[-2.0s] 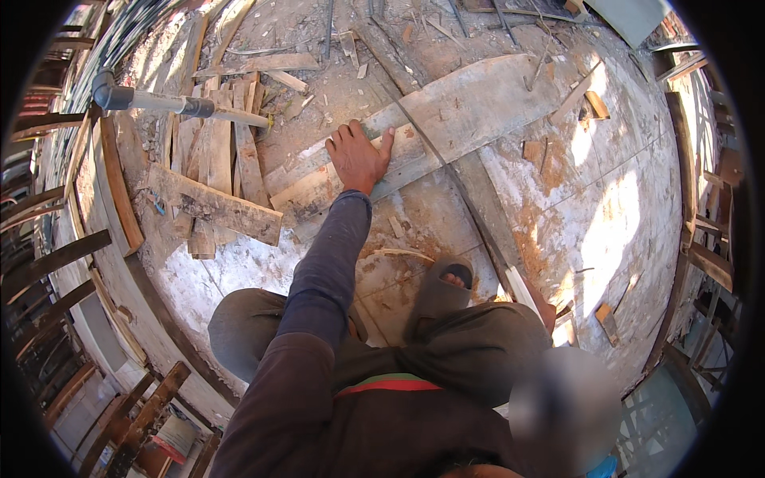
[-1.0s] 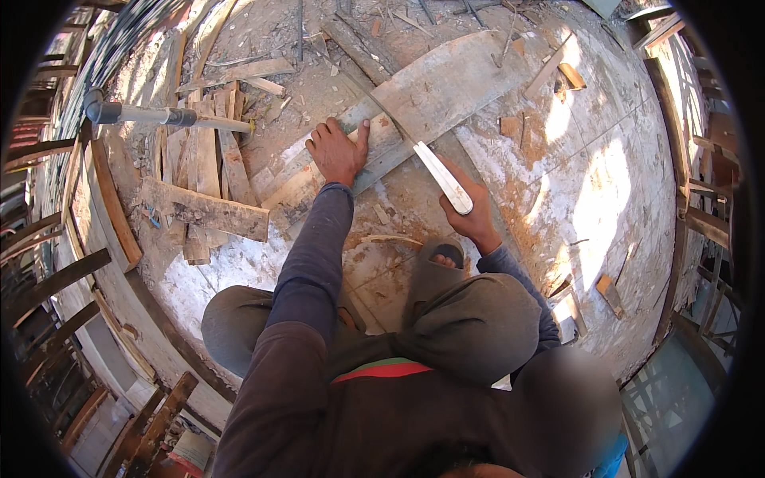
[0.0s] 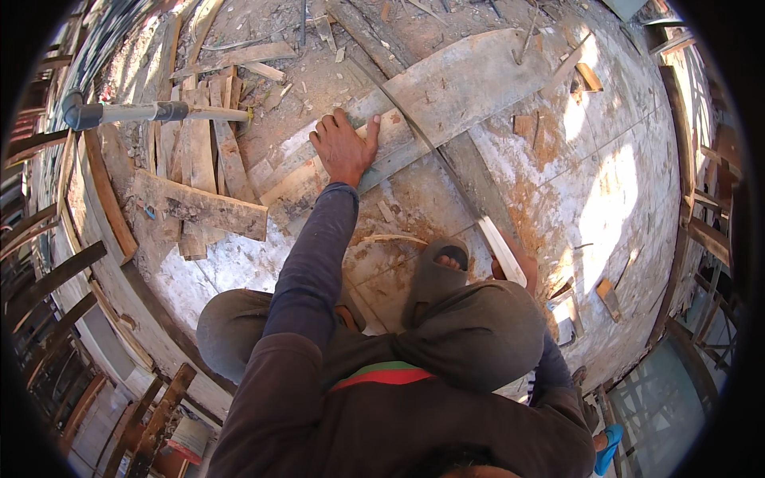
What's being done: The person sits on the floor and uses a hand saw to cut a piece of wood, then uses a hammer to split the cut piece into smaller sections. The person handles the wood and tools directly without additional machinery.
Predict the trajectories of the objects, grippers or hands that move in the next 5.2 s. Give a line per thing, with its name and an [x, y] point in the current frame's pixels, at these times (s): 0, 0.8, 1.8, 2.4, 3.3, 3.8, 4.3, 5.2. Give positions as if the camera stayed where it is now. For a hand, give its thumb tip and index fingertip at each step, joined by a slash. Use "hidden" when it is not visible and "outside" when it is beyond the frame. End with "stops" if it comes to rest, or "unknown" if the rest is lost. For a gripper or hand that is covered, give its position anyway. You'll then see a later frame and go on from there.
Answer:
hand saw with blue blade and flag-pattern handle: [449, 171] [395, 98] [464, 174] [449, 160] [432, 145] [409, 114] [412, 117] [463, 190]
right hand: [486, 247]/[488, 212] [438, 170]/[438, 132] [525, 283]/[526, 258] [486, 234]/[486, 204] [483, 236]/[484, 203] [457, 195]/[455, 155] [460, 201]/[457, 161] [504, 268]/[503, 237]

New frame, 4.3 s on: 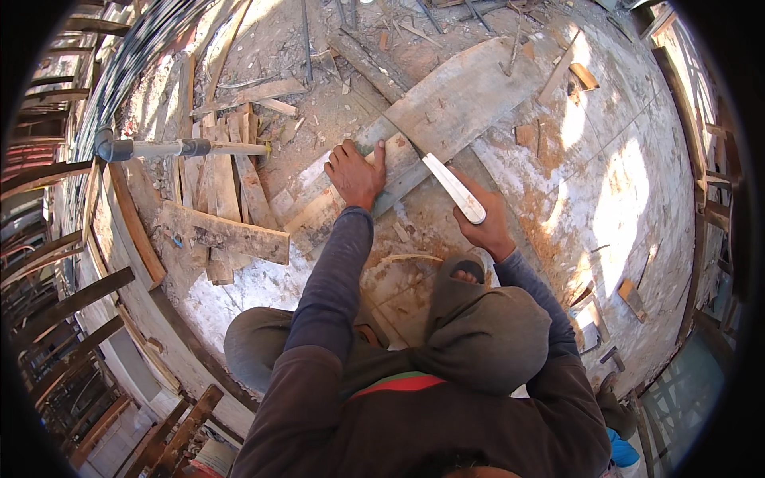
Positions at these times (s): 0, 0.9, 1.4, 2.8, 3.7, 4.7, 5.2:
hand saw with blue blade and flag-pattern handle: [412, 143] [470, 207] [447, 179] [399, 135] [457, 191] [480, 219] [462, 200]
left hand: [380, 143]/[350, 143] [380, 146]/[350, 148] [377, 146]/[348, 147] [380, 151]/[340, 137] [363, 138]/[353, 148] [358, 139]/[352, 146] [356, 138]/[350, 147]
right hand: [465, 218]/[458, 180] [516, 278]/[512, 248] [504, 259]/[501, 229] [442, 198]/[440, 162] [509, 275]/[510, 240] [519, 300]/[526, 268] [516, 280]/[516, 253]

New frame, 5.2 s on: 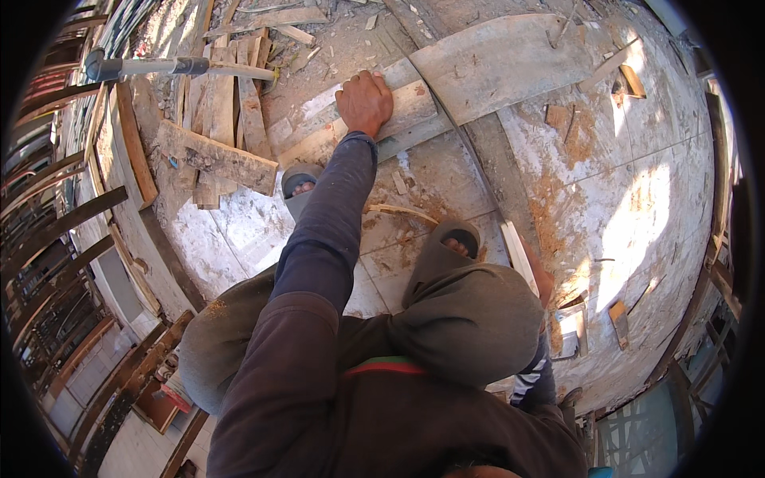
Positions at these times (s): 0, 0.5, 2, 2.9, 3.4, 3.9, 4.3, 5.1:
hand saw with blue blade and flag-pattern handle: [477, 165] [474, 153] [459, 123] [520, 94] [615, 225] [619, 198] [606, 215] [610, 216]
narrow pale wooden plank: [349, 127] [349, 127] [349, 127] [377, 136] [363, 128] [361, 141] [367, 136] [365, 114]
left hand: [376, 74]/[368, 82] [379, 74]/[372, 81] [383, 74]/[373, 83] [412, 107]/[393, 88] [400, 135]/[386, 85] [408, 147]/[410, 103] [418, 153]/[425, 99] [404, 108]/[413, 87]
right hand: [512, 269]/[520, 239] [503, 255]/[516, 221] [487, 214]/[493, 177] [520, 229]/[544, 203] [570, 278]/[592, 270] [564, 259]/[594, 245] [550, 270]/[571, 257] [465, 291]/[477, 279]

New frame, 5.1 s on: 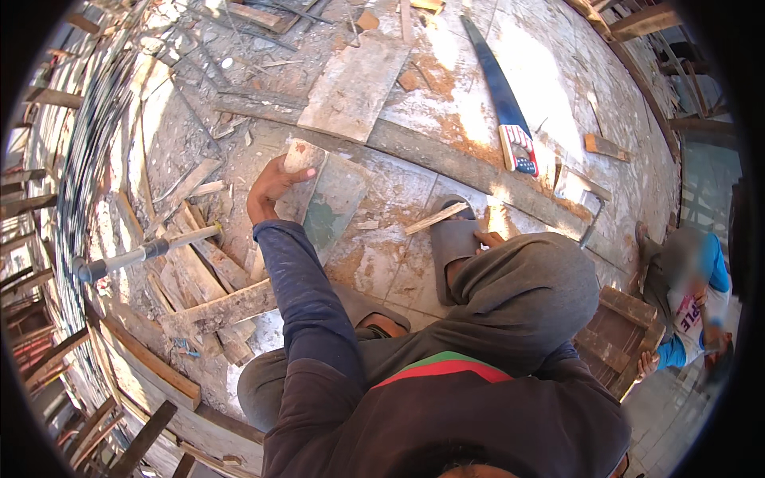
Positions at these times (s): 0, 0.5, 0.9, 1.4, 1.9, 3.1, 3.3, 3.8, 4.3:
narrow pale wooden plank: [290, 191] [280, 152] [350, 115] [308, 152] [316, 154] [312, 193] [300, 204] [290, 210] [275, 210]
wide board with green paint patch: [325, 209] [321, 123] [397, 85] [463, 76] [467, 82] [416, 117] [390, 95] [398, 85] [438, 112]
left hand: [314, 173]/[309, 157] [260, 123]/[246, 110] [306, 65]/[298, 60] [232, 107]/[259, 95] [237, 105]/[265, 94] [255, 130]/[274, 142] [236, 151]/[256, 159] [231, 163]/[246, 159] [200, 180]/[202, 181]
right hand: [479, 250]/[478, 233] [414, 116]/[413, 77] [438, 79]/[435, 76] [512, 67]/[500, 68] [512, 70]/[497, 70] [452, 95]/[445, 98] [422, 73]/[418, 80] [426, 79]/[423, 79] [471, 110]/[463, 104]

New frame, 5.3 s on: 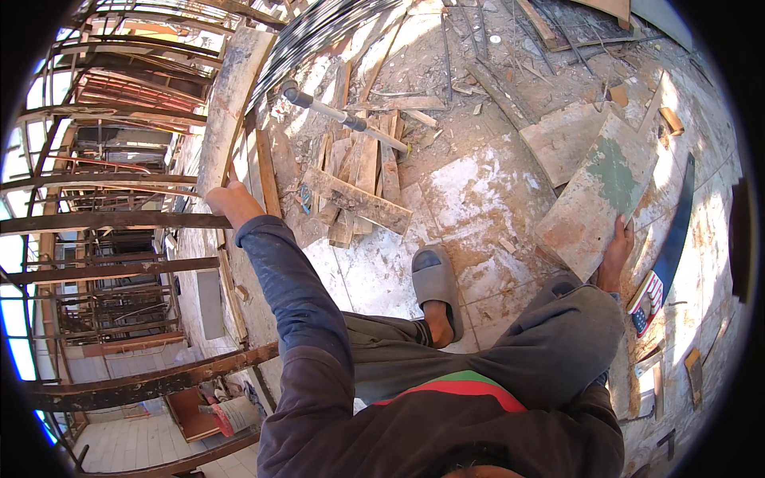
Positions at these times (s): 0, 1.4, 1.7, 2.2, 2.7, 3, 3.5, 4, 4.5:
narrow pale wooden plank: [231, 110] hidden hidden hidden hidden hidden [344, 174] stops
wide board with green paint patch: [598, 194] [547, 188] [552, 162] [523, 162] [538, 165] [551, 171] [506, 167] [498, 150] [495, 156]
wooden-handled hatchet hammer: [657, 382] [657, 382] [657, 382] [658, 383] [668, 378] [662, 380] [648, 360] [662, 394] hidden
left hand: [215, 192]/[218, 185] [526, 146]/[516, 123] [525, 133]/[502, 107] [489, 114]/[479, 100] [509, 113]/[510, 99] [526, 129]/[526, 116] [476, 169]/[477, 142] [461, 140]/[460, 118] [459, 143]/[455, 128]
right hand: [623, 215]/[618, 205] [560, 231]/[565, 210] [605, 265]/[614, 255] [646, 378]/[658, 369] [658, 363]/[669, 358] [662, 348]/[671, 355] [643, 351]/[645, 357] [673, 386]/[679, 378] unknown

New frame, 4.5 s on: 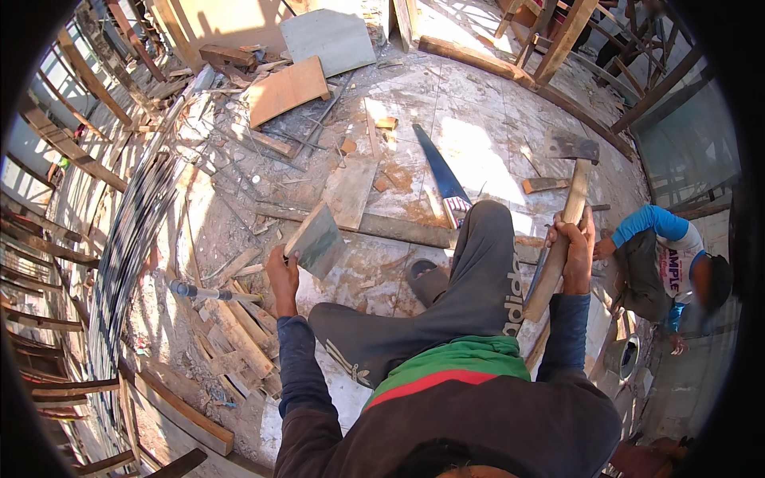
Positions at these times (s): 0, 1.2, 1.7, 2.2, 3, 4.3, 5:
wide board with green paint patch: [317, 241] [313, 252] [306, 253] [306, 253] [308, 253] [301, 259] [298, 295]
wooden-handled hatchet hammer: [567, 221] [371, 258] [428, 56] [376, 231] [363, 261] [373, 247] [417, 254]
left hand: [295, 252]/[286, 247] [290, 263]/[281, 256] [285, 261]/[276, 255] [285, 260]/[275, 251] [284, 260]/[277, 259] [285, 261]/[275, 258] [262, 329]/[251, 325]
right hand: [565, 218]/[568, 206] [385, 264]/[383, 243] [354, 125]/[362, 103] [389, 245]/[387, 234] [375, 268]/[372, 247] [379, 260]/[383, 253] [416, 265]/[418, 261]

